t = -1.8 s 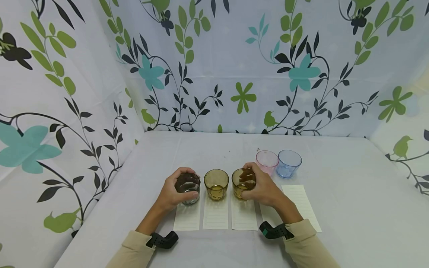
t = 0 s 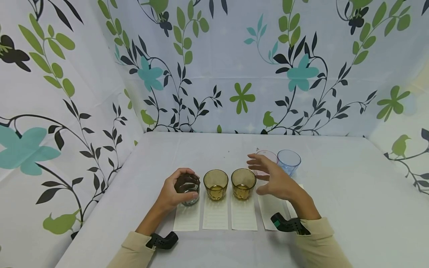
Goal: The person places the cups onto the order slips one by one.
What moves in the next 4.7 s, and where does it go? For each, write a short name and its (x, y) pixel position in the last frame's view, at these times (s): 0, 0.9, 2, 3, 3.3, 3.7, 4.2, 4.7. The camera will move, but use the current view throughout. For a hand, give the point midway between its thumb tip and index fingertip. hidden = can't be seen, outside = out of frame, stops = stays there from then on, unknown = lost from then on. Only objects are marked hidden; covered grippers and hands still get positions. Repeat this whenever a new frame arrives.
right hand: (249, 173) (258, 162) (259, 156) (257, 155) (256, 153) (255, 151) (253, 151) unknown

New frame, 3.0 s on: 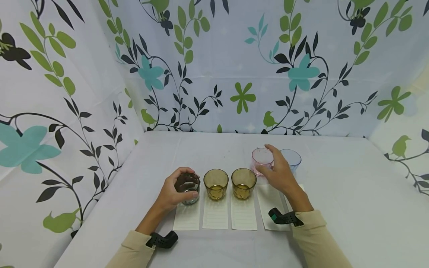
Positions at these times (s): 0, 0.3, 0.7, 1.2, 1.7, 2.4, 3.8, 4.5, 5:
pink glass cup: (263, 162) (263, 161) (262, 161) (260, 161) (260, 161) (259, 161) (263, 162) (267, 160) (271, 159)

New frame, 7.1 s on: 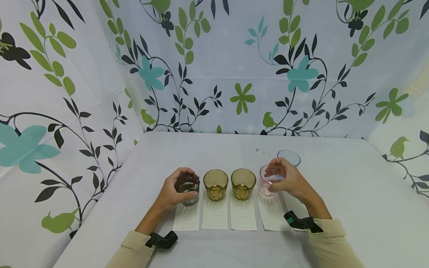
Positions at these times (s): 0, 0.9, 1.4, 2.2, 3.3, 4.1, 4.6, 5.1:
right hand: (264, 177) (264, 182) (264, 182) (265, 165) (279, 154) (285, 150) (288, 151) (285, 153)

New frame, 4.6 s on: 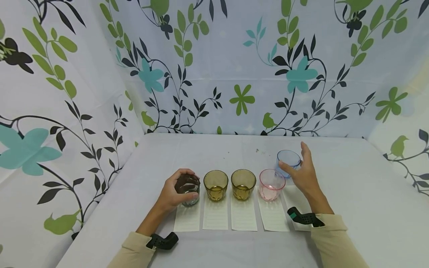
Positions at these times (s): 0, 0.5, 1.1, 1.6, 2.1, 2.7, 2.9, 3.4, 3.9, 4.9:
blue glass cup: (288, 163) (287, 163) (287, 163) (287, 163) (288, 163) (290, 163) (290, 163) (292, 163) (293, 165) (297, 168)
right hand: (287, 152) (284, 153) (283, 154) (281, 156) (281, 156) (283, 154) (284, 154) (286, 155) (287, 157) (290, 162)

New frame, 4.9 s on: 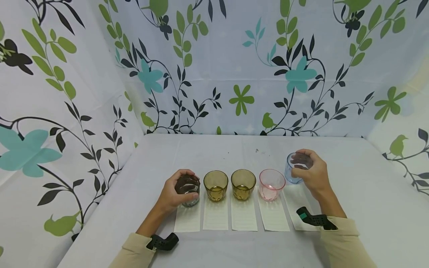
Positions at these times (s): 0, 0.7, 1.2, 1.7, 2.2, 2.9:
blue glass cup: (296, 168) (297, 172) (297, 176) (297, 179) (297, 183) (298, 184)
right hand: (290, 162) (290, 166) (288, 171) (288, 175) (288, 178) (288, 182)

